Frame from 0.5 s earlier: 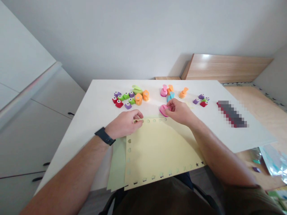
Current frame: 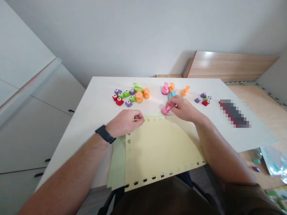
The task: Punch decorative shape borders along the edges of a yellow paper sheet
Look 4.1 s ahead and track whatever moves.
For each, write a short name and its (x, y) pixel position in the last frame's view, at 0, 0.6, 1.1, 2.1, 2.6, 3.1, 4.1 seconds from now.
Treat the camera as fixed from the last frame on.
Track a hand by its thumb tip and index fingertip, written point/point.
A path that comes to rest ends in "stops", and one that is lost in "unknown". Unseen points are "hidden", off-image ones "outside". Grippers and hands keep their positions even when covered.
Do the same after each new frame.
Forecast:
pink lever craft punch: (166, 110) (169, 111) (170, 110) (171, 116) stops
right hand: (174, 109)/(168, 108) (174, 107)/(172, 110) (174, 106)/(172, 110) (170, 104)/(169, 106) (168, 102)/(171, 107) (168, 99)/(170, 105) (169, 107)/(169, 107)

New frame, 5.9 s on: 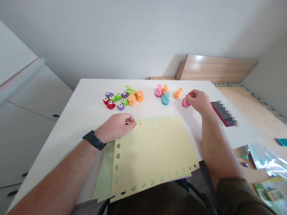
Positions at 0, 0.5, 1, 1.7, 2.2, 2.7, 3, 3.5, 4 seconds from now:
pink lever craft punch: (186, 103) (187, 93) stops
yellow paper sheet with punched borders: (152, 153) (152, 154) (152, 154) (152, 154) (152, 153) (153, 153) (153, 152) (153, 159) (152, 160)
right hand: (188, 97)/(188, 98) (188, 89)/(190, 90) (186, 88)/(188, 90) (169, 95)/(170, 92) (168, 98)/(169, 94) (167, 111)/(166, 109) (168, 116)/(165, 115) (170, 121)/(168, 121) (168, 122)/(167, 122)

